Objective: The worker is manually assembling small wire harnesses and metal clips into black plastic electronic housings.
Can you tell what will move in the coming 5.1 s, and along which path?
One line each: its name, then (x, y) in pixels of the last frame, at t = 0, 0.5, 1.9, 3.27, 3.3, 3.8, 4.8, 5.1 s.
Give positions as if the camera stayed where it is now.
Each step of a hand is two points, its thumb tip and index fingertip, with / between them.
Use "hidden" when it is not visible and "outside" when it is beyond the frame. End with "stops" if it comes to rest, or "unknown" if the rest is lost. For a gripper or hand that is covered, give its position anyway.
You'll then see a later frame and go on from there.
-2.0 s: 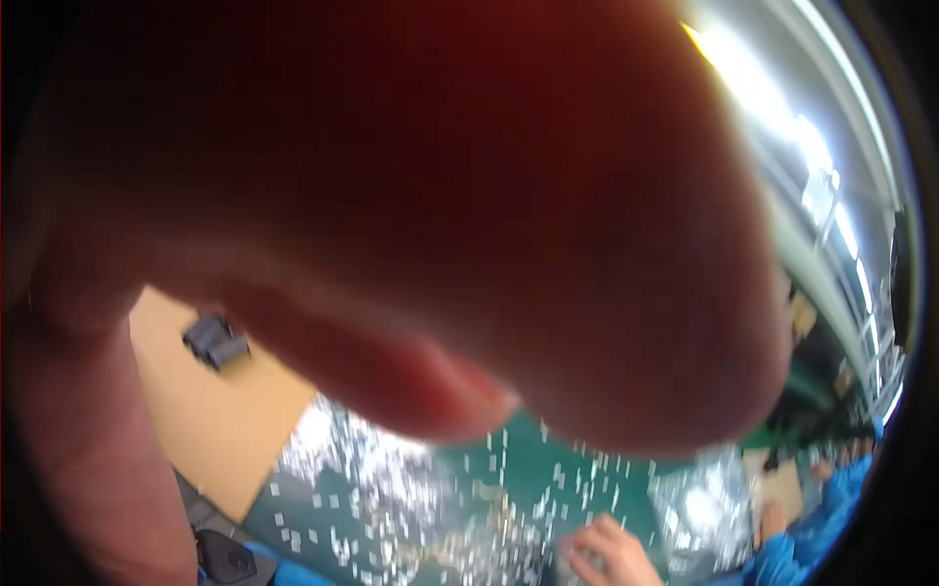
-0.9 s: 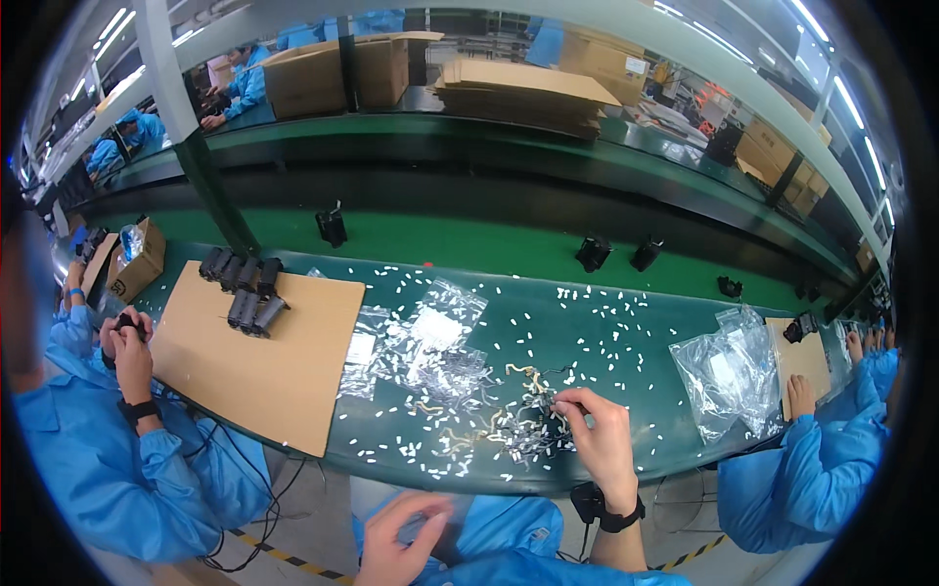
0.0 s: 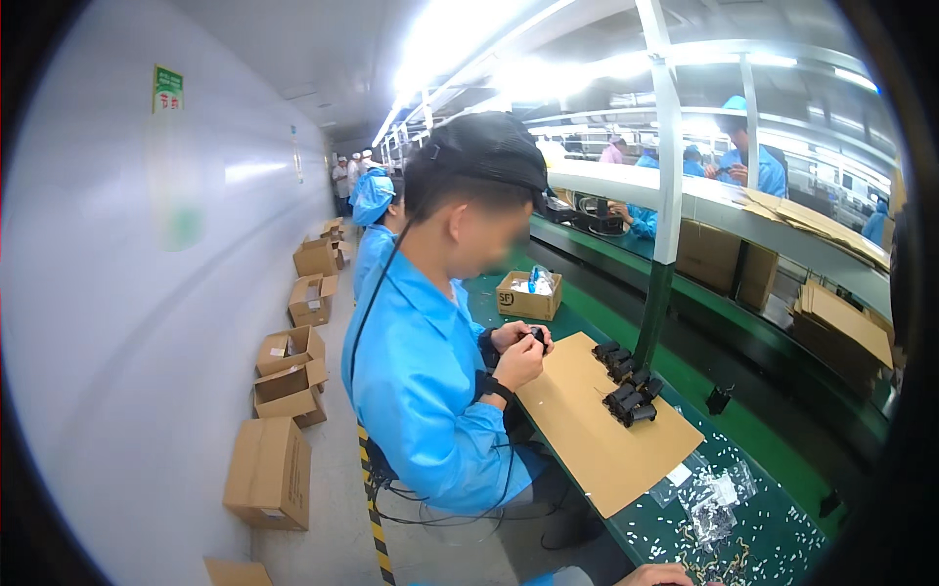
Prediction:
black plastic housing: (641, 415) (641, 415) (641, 415) (641, 415) (641, 415) (641, 415) (641, 393) (664, 445)
thin flex cable: hidden hidden (682, 584) (682, 569) (682, 570) (683, 570) (659, 568) (667, 577)
left hand: outside outside (665, 581)/(674, 571) (672, 570)/(680, 564) (671, 570)/(679, 565) (673, 512)/(681, 504) (629, 412)/(656, 402) (649, 460)/(679, 431)
right hand: outside outside outside/(680, 584) (684, 573)/(691, 567) (684, 572)/(691, 567) (680, 575)/(692, 567) (667, 572)/(671, 571) (670, 582)/(674, 581)

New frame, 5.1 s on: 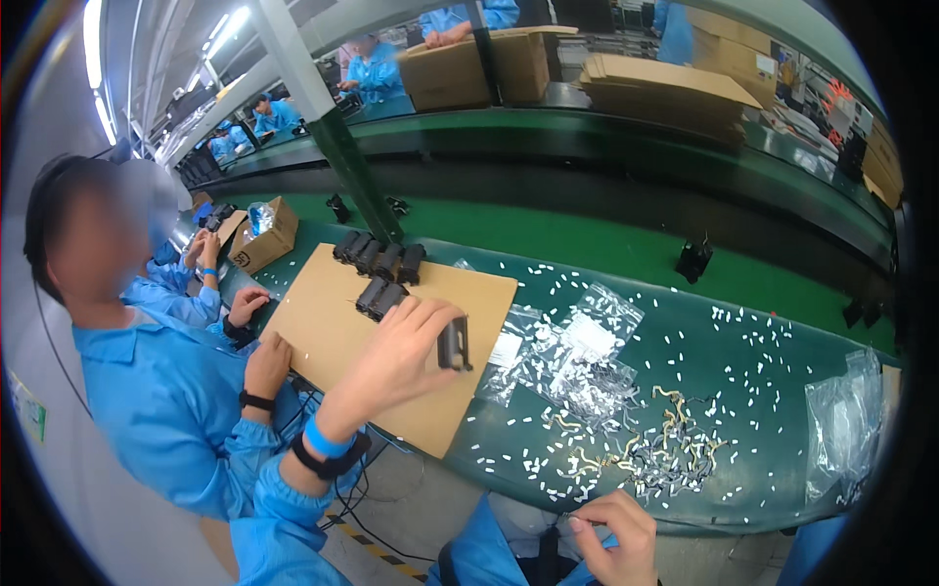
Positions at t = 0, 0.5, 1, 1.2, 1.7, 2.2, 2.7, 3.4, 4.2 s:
black plastic housing: (453, 344) (559, 453) (550, 493) (541, 503) (537, 511) (539, 511) (546, 508) (546, 503) (550, 532)
thin flex cable: (568, 517) (573, 511) (578, 525) (605, 524) (594, 528) (589, 528) (591, 515) (582, 511) (567, 520)
left hand: (450, 369)/(462, 316) (559, 507)/(533, 462) (535, 528)/(545, 454) (511, 519)/(546, 458) (505, 532)/(538, 460) (510, 530)/(536, 464) (521, 521)/(545, 463) (516, 510)/(546, 462) (554, 526)/(568, 508)
right hand: (578, 522)/(582, 518) (582, 507)/(584, 502) (587, 519)/(591, 520) (612, 531)/(621, 525) (596, 525)/(603, 527) (587, 535)/(592, 529) (592, 520)/(597, 507) (587, 515)/(594, 485) (575, 523)/(586, 513)

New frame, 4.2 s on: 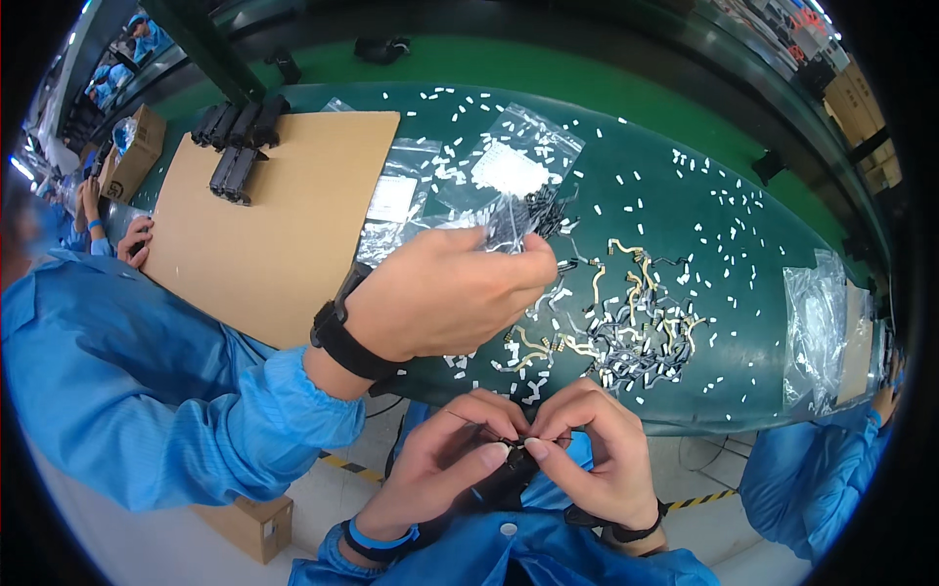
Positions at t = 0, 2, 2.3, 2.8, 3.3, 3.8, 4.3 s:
black plastic housing: (499, 469) (516, 424) (515, 430) (503, 456) (480, 432) (443, 420) (454, 420)
thin flex cable: (518, 444) (528, 439) (531, 457) (514, 492) (514, 454) (496, 443) (495, 443)
left hand: (503, 456)/(517, 427) (547, 564)/(550, 554) outside (481, 508)/(482, 487) (452, 442)/(459, 424) (470, 454)/(474, 460) (456, 453)/(449, 440)
right hand: (530, 446)/(543, 433) (527, 440)/(534, 396) (531, 436)/(531, 392) (528, 449)/(518, 412) (522, 485)/(534, 463) (498, 465)/(502, 455) (497, 468)/(501, 451)

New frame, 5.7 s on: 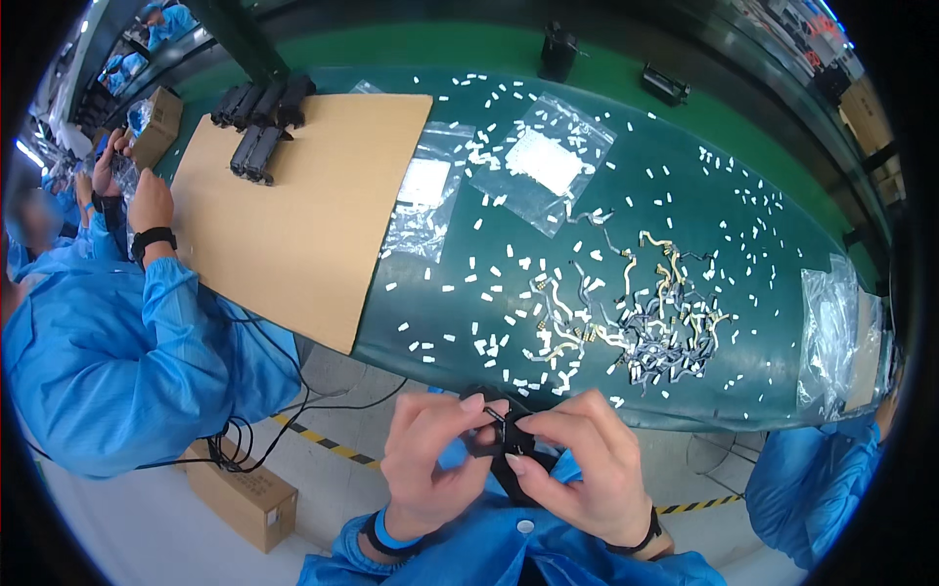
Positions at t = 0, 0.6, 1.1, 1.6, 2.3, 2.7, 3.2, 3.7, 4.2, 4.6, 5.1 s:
black plastic housing: (502, 426) (530, 445) (570, 445) (667, 393) (616, 103) (593, 24) (726, 82) stops
thin flex cable: (503, 420) (523, 419) hidden hidden hidden hidden hidden hidden hidden hidden hidden
thin flex cable: hidden hidden hidden hidden hidden hidden hidden (663, 340) (623, 365) (575, 400) (594, 394)
left hand: (479, 427)/(481, 396) (506, 438)/(503, 398) (525, 428)/(551, 390) (591, 490)/(659, 461) unknown
right hand: (518, 463)/(531, 424) (512, 468)/(531, 409) (569, 446)/(579, 403) (663, 401)/(675, 356) (652, 98)/(641, 85) (593, 36)/(600, 18) (634, 95)/(634, 69) (668, 351)/(678, 332) (646, 373)/(648, 365) (595, 400)/(598, 384) (575, 405)/(577, 390)

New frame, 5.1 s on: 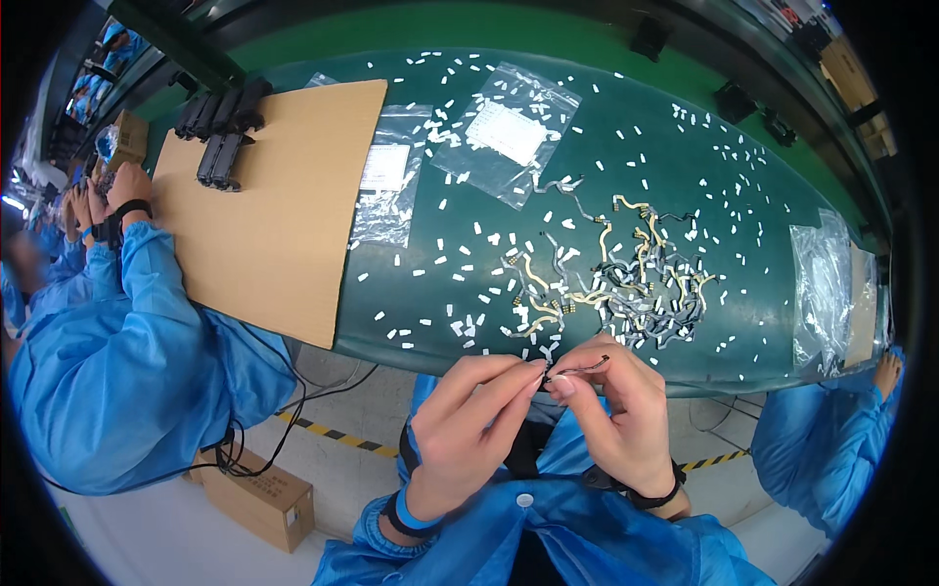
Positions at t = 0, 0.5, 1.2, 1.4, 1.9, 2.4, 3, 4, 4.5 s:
black plastic housing: (227, 161) (227, 161) (227, 161) (227, 161) (234, 143) (448, 314) (488, 396) (464, 413) (475, 416)
thin flex cable: (575, 371) (576, 379) (542, 384) (556, 373) (546, 392) (516, 421) (548, 440) (570, 427) (567, 408)
left hand: (525, 380)/(531, 363) (496, 374)/(500, 347) (513, 376)/(512, 354) (457, 304)/(453, 272) (239, 164)/(221, 146) (420, 321)/(385, 251) (438, 429)/(444, 312) (421, 463)/(431, 317) (443, 464)/(449, 328)
right hand: (557, 383)/(558, 367) (556, 394)/(557, 383) (549, 392)/(554, 383) (572, 381)/(578, 374) (560, 395)/(565, 392) (542, 401)/(535, 396) (572, 430)/(573, 419) (574, 437)/(588, 426) (574, 418)/(587, 408)

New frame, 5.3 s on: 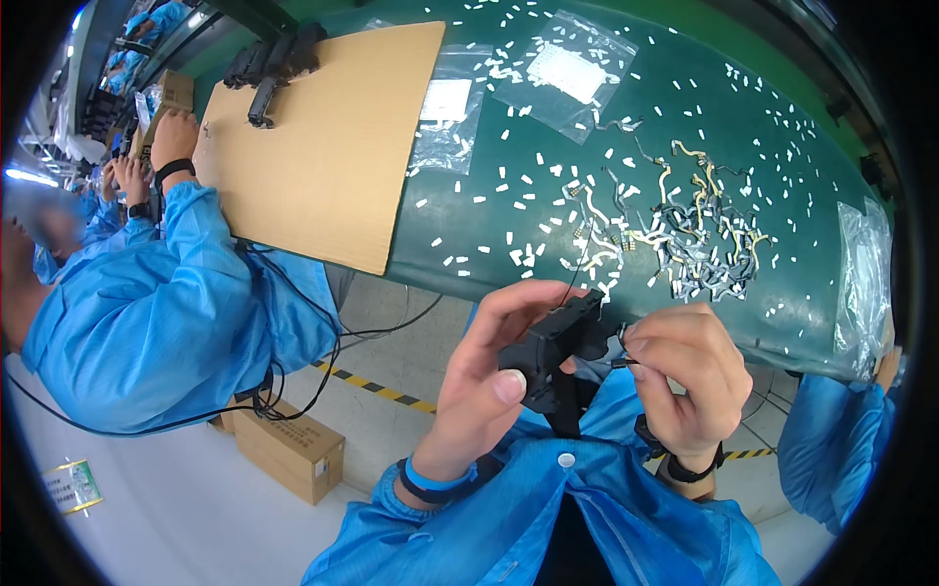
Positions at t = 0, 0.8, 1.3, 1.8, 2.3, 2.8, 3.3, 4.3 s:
black plastic housing: (552, 347) (534, 334) (536, 335) (520, 345) (531, 323) (539, 330) (529, 331) (527, 329)
thin flex cable: (621, 347) (616, 340) (610, 336) (605, 336) (621, 336) (604, 333) (612, 337) (597, 343)
left hand: (518, 379)/(548, 278) (485, 352)/(529, 264) (484, 355)/(540, 271) (459, 358)/(533, 263) (470, 349)/(535, 260) (467, 356)/(541, 262) (466, 353)/(533, 263) (454, 349)/(533, 260)
right hand: (624, 365)/(640, 343) (628, 358)/(643, 342) (619, 358)/(630, 341) (617, 358)/(628, 341) (626, 360)/(647, 340) (613, 350)/(623, 328) (622, 352)/(637, 335) (605, 355)/(615, 337)

